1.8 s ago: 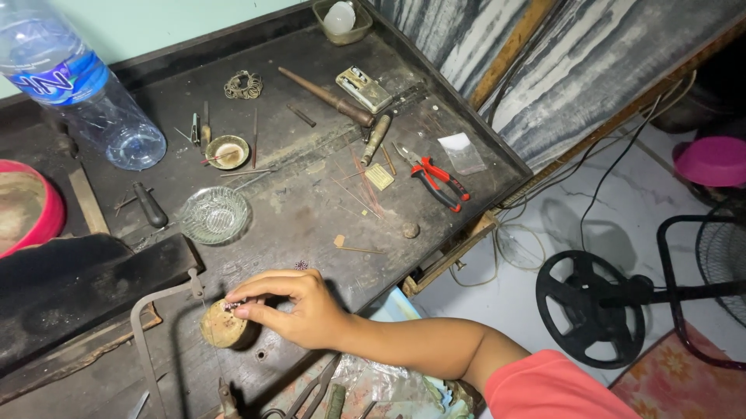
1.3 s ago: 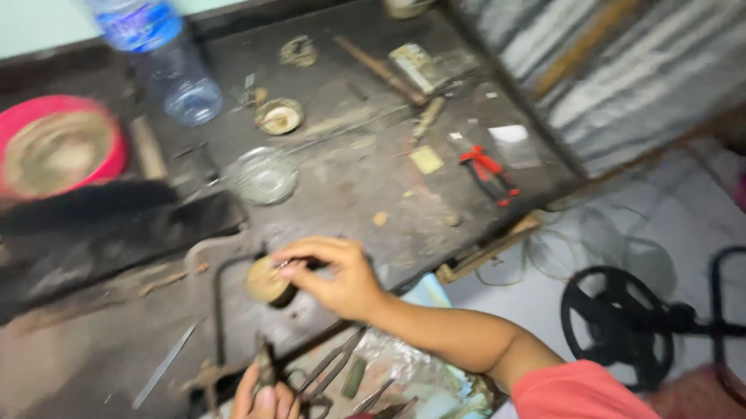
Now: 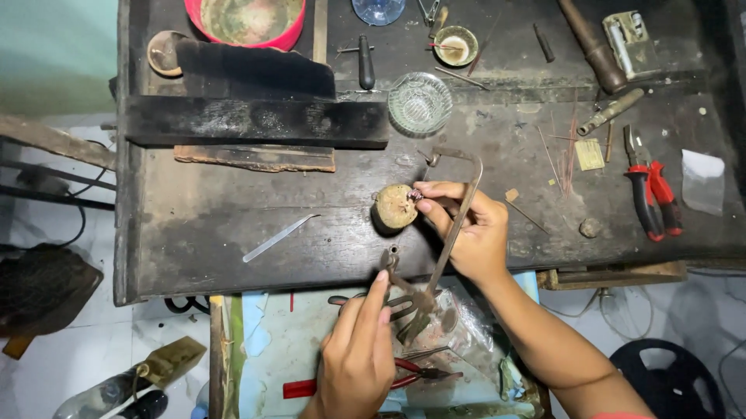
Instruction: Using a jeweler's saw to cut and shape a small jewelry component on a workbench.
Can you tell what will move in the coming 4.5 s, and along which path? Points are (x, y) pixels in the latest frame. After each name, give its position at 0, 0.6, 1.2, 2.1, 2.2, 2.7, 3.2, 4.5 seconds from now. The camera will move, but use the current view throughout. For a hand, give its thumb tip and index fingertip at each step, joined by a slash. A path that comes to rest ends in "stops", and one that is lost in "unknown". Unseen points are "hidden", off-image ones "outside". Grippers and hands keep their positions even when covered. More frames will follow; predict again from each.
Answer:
jeweler's saw: (450, 242) (448, 234) (460, 230) (453, 228) (454, 228) (464, 227) (463, 225) (452, 240)
left hand: (383, 311)/(383, 276) (385, 294)/(385, 260) (391, 293)/(393, 257) (388, 286)/(389, 252) (388, 286)/(390, 252) (394, 286)/(397, 252) (397, 285)/(397, 249) (388, 307)/(390, 270)

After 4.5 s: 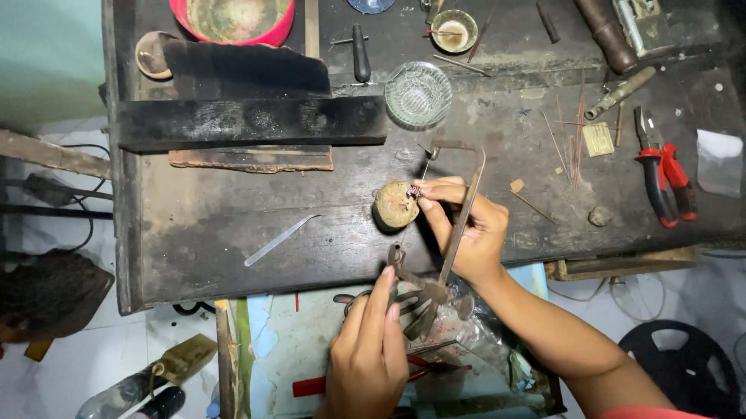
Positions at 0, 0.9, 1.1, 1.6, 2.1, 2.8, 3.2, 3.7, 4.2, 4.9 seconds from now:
jeweler's saw: (455, 239) (464, 232) (455, 257) (455, 258) (455, 258) (454, 256) (455, 256) (453, 260) (458, 245) (448, 260)
left hand: (391, 310)/(391, 272) (397, 292)/(395, 257) (388, 319)/(386, 291) (385, 322)/(386, 290) (387, 322)/(386, 309) (390, 316)/(389, 309) (388, 316)/(387, 311) (380, 320)/(382, 286) (393, 303)/(391, 299) (383, 320)/(384, 292)

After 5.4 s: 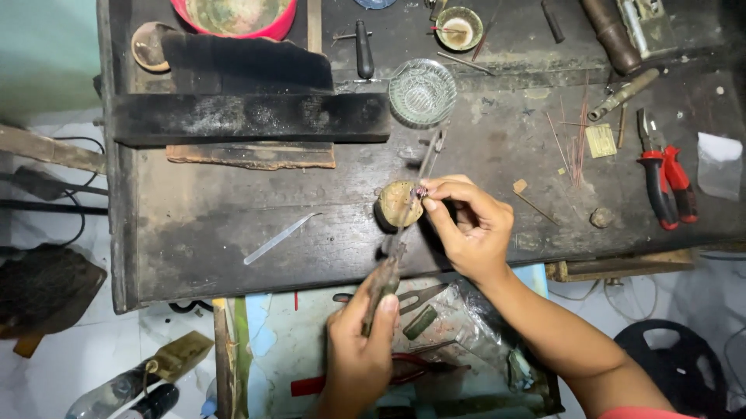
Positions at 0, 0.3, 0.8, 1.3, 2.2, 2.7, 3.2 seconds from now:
jeweler's saw: (400, 230) (363, 236) (359, 220) (353, 237) (354, 238) (322, 275) (342, 306)
small purple jewelry piece: (418, 192) (421, 191) (421, 190) (420, 191) (421, 190) (424, 189) (495, 218)
left hand: (389, 298)/(398, 266) (388, 310)/(400, 282) (385, 300)/(391, 262) (380, 319)/(383, 282) (380, 321)/(382, 285) (328, 364)/(353, 351) (323, 370)/(338, 346)
right hand: (429, 199)/(431, 200) (432, 198)/(433, 200) (432, 197)/(433, 198) (431, 198)/(433, 199) (428, 198)/(433, 198) (435, 194)/(441, 191) (497, 233)/(525, 224)

